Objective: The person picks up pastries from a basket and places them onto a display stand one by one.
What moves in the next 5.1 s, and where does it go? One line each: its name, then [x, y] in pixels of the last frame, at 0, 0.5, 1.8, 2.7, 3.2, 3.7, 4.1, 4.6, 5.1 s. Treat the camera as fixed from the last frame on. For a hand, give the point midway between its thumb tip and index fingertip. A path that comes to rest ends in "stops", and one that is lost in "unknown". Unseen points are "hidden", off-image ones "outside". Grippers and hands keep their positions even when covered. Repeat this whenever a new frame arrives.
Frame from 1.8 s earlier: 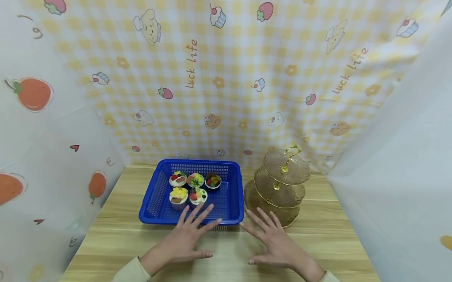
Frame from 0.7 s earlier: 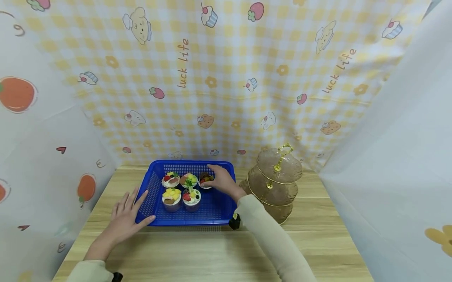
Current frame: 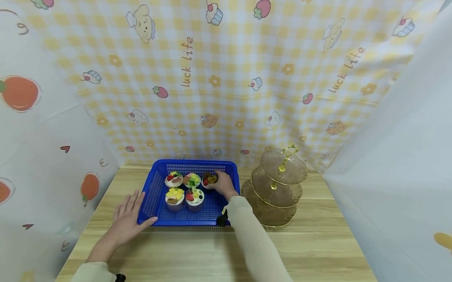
chocolate cupcake with mixed fruit: [210, 181] [210, 181] [205, 176] [229, 179] [269, 174] [289, 168] [288, 169] stops
right hand: [207, 180] [206, 182] [199, 177] [226, 181] [269, 176] [288, 168] [287, 170] [286, 171] [292, 172]

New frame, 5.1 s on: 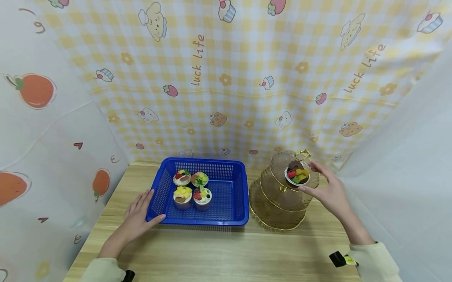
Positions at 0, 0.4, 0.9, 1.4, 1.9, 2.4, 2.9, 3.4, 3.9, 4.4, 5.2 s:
pink cupcake with green and yellow toppings: [199, 179] [199, 179] [199, 179] [199, 179] [199, 179] [200, 179] [200, 179] [199, 179] [199, 174] [199, 161] [225, 180]
right hand: [303, 174] [302, 184] [238, 189] [206, 168] [199, 171] [199, 177] [199, 179] [199, 179] [197, 176] [197, 163] [225, 182]

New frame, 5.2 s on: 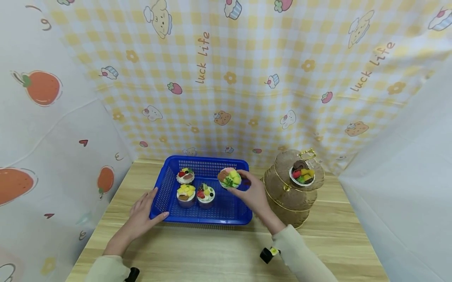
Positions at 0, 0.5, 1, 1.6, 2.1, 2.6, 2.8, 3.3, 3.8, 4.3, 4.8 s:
pink cupcake with green and yellow toppings: [230, 179] [262, 190] [276, 191] [282, 188] stops
right hand: [229, 181] [261, 194] [277, 195] [282, 193] [281, 191] [279, 195] [280, 197] [286, 201] [278, 213] [246, 202] [220, 180]

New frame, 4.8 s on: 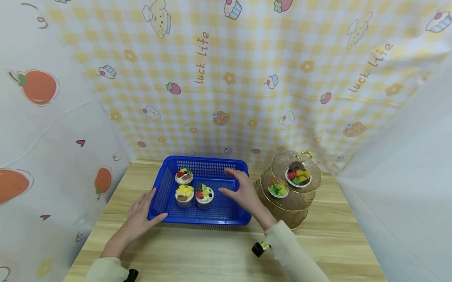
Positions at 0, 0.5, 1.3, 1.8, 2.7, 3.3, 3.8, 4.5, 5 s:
white cream cupcake with strawberry and wafer: [184, 176] [184, 176] [184, 176] [185, 176] [183, 177] [183, 176] [183, 177] [185, 174] [194, 169]
right hand: [219, 181] [197, 168] [188, 173] [184, 175] [182, 181] [182, 182] [182, 181] [182, 176] [192, 171]

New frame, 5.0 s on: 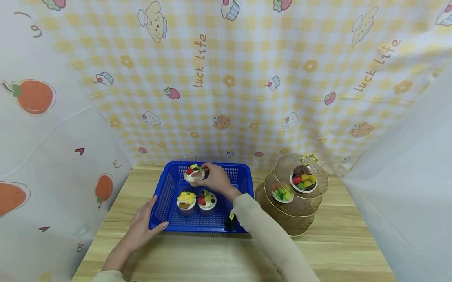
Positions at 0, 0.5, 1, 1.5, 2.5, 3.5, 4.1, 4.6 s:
white cream cupcake with strawberry and wafer: [195, 175] [209, 177] [225, 187] [249, 202] [311, 212] [309, 198] stops
right hand: [194, 176] [209, 179] [226, 189] [252, 206] [316, 219] [314, 200] [310, 198] [308, 198]

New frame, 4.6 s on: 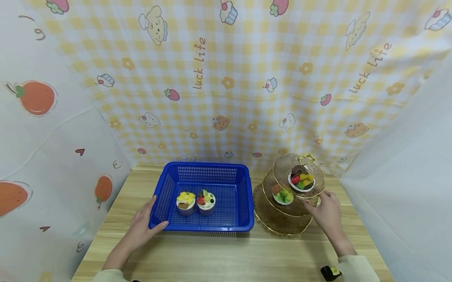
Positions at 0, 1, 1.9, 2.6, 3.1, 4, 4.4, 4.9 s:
right hand: [305, 197] [308, 209] [247, 212] [211, 189] [189, 186] [182, 201] stops

